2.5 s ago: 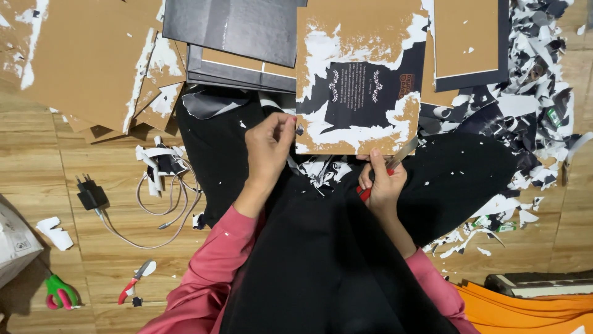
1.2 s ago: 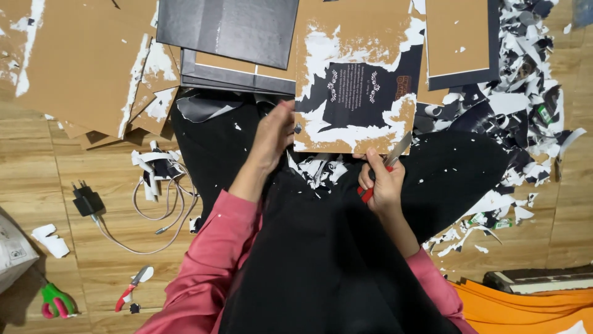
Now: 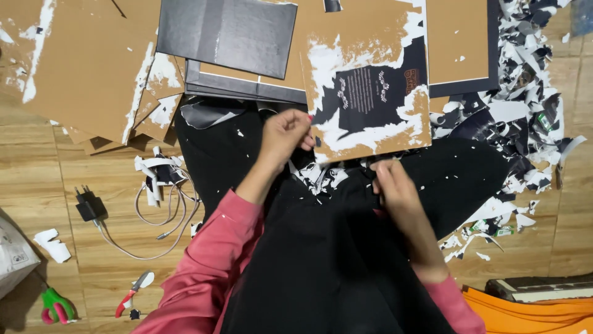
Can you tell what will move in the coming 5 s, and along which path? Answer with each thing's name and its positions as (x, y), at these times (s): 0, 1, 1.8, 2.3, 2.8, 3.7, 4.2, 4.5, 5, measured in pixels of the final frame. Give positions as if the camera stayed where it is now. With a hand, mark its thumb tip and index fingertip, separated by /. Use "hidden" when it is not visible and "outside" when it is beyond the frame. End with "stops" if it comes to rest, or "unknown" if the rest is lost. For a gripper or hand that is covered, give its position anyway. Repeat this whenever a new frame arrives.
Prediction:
cardboard panel with torn black and white paper: (366, 80) (318, 77) (330, 74) (329, 74) (333, 73) (333, 74) (333, 75) (333, 77) (335, 88)
red utility knife: (381, 181) (390, 173) (377, 167) (379, 158) (385, 155) (394, 150) (388, 150) (391, 150) (396, 151)
left hand: (309, 120)/(312, 121) (334, 140)/(349, 137) (340, 66)/(340, 27) (339, 74)/(334, 30) (350, 74)/(336, 27) (350, 79)/(333, 31) (350, 79)/(330, 32) (352, 80)/(330, 34) (355, 106)/(334, 60)
right hand: (381, 167)/(371, 171) (387, 177)/(405, 144) (373, 153)/(377, 123) (375, 146)/(377, 118) (448, 124)/(460, 100) (388, 139)/(394, 108) (396, 127)/(396, 101) (427, 121)/(432, 93) (394, 134)/(404, 104)

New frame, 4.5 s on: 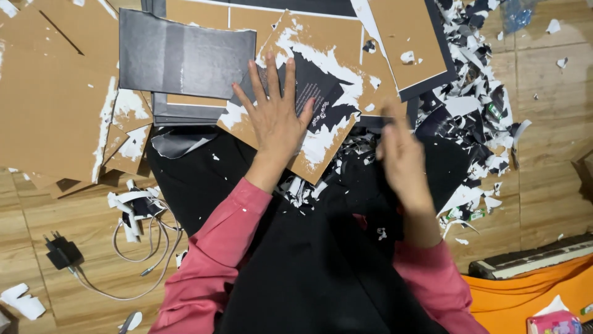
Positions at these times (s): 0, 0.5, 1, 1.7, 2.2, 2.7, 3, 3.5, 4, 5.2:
cardboard panel with torn black and white paper: (298, 96) (301, 106) (306, 119) (297, 170) (299, 164) (297, 167) (291, 169) (273, 179) (270, 170) (303, 92)
red utility knife: (362, 158) (366, 158) (370, 180) (370, 185) (364, 174) (371, 187) (360, 184) (355, 187) (368, 185) (369, 192)
left hand: (316, 97)/(289, 57) (322, 120)/(296, 81) (326, 133)/(295, 94) (275, 140)/(263, 151) (279, 144)/(267, 150) (267, 148)/(258, 154) (259, 152)/(250, 155) (240, 159)/(228, 164) (236, 156)/(224, 161) (332, 48)/(331, 8)
right hand: (389, 128)/(389, 102) (362, 143)/(367, 114) (379, 134)/(374, 113) (361, 179)/(356, 149) (358, 164)/(352, 138) (374, 160)/(363, 134) (367, 160)/(357, 137) (356, 164)/(348, 144) (374, 158)/(359, 132) (341, 182)/(344, 148)

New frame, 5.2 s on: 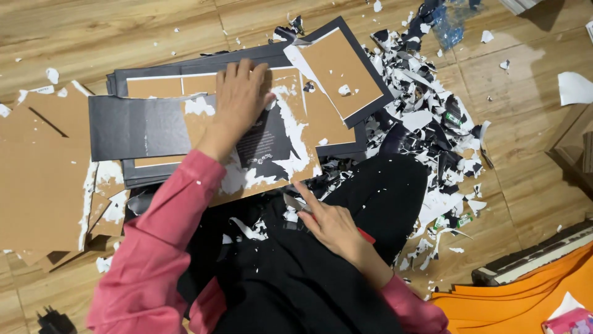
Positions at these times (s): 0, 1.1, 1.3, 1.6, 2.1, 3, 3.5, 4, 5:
red utility knife: (329, 219) (325, 215) (313, 211) (313, 212) (304, 208) (311, 206) (300, 209) (309, 204) (327, 194)
left hand: (273, 97)/(263, 66) (268, 96)/(261, 69) (268, 98)/(258, 73) (268, 97)/(259, 73) (267, 98)/(265, 77) stops
right hand: (301, 214)/(298, 182) (296, 207)/(287, 185) (299, 206)/(290, 185) (298, 208)/(291, 181) (293, 198)/(284, 179) (300, 201)/(287, 180) (285, 197)/(270, 179) (356, 147)/(355, 120) (316, 194)/(313, 158)

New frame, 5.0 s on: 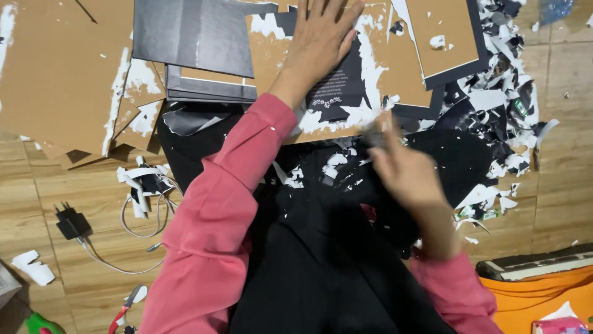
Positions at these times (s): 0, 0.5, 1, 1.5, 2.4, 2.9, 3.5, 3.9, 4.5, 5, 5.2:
cardboard panel with torn black and white paper: (320, 74) (321, 76) (320, 77) (318, 77) (318, 97) (323, 98) (325, 101) (326, 99) (324, 93) (323, 95) (326, 102)
red utility knife: (389, 158) (362, 154) (399, 140) (438, 126) (390, 165) (397, 159) (411, 163) (410, 175) (410, 170) (395, 185) (388, 184)
left hand: (354, 29)/(360, 1) (353, 28)/outside (341, 27)/outside (347, 25)/(361, 3) (339, 39)/(331, 22) (335, 44)/(320, 30) (339, 49)/(324, 35) (354, 52)/(348, 36) (356, 29)/(354, 27) (356, 35)/(347, 22) (355, 41)/(342, 26)
right hand: (376, 155)/(384, 115) (347, 138)/(342, 110) (499, 122)/(522, 86) (434, 116)/(441, 88) (387, 157)/(399, 127) (397, 145)/(406, 120) (409, 154)/(424, 123) (401, 166)/(408, 134) (401, 162)/(401, 136) (397, 157)/(390, 152) (395, 145)/(393, 152)

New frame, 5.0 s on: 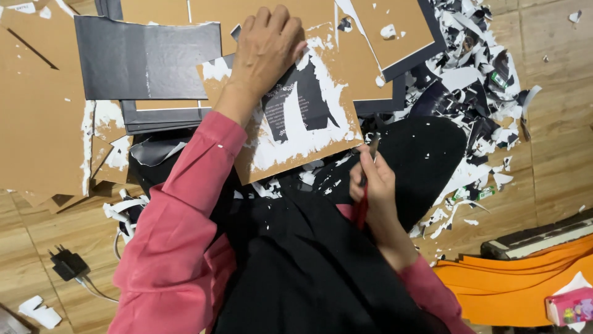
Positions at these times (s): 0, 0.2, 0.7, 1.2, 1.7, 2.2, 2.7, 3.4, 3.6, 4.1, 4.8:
cardboard panel with torn black and white paper: (282, 104) (284, 110) (297, 141) (283, 164) (282, 147) (281, 152) (289, 168) (289, 202) (304, 170) (314, 121) (267, 110)
red utility knife: (366, 183) (361, 182) (388, 189) (362, 181) (373, 185) (375, 188) (378, 187) (379, 171) (400, 167) (379, 177) (353, 181)
left hand: (302, 39)/(290, 28) (301, 45)/(284, 33) (274, 43)/(261, 72) (270, 71)/(274, 98) (227, 64)/(236, 89) (221, 69)/(229, 98) (243, 84)/(250, 107) (295, 147)/(317, 159) (268, 143)/(301, 151) (235, 122)/(237, 111) (241, 32)/(239, 4)
right hand: (363, 155)/(356, 150) (361, 142)/(361, 150) (382, 168)/(384, 175) (367, 143)/(363, 152) (366, 161)/(358, 161) (364, 163)/(360, 166) (367, 169)/(365, 168) (346, 162)/(347, 141) (377, 147)/(380, 145) (371, 148)/(371, 149) (338, 153)/(335, 148)

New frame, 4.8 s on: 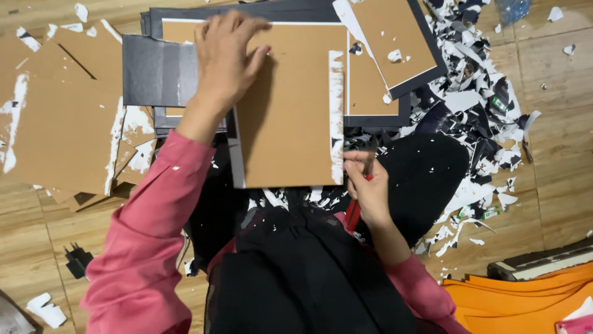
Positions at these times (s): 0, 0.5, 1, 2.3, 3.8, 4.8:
cardboard panel with torn black and white paper: (285, 119) (283, 124) (281, 124) (268, 107) stops
red utility knife: (361, 188) (366, 185) (351, 191) (352, 185) (341, 169) (344, 166)
left hand: (267, 50)/(268, 27) (308, 94)/(301, 57) (307, 92)/(302, 55) (305, 81)/(298, 42) (304, 80)/(293, 46) (305, 81)/(294, 44)
right hand: (348, 162)/(345, 157) (379, 158)/(369, 145) (336, 179)/(346, 148) (320, 177)/(317, 147) (326, 166)/(320, 135) (329, 164)/(324, 130)

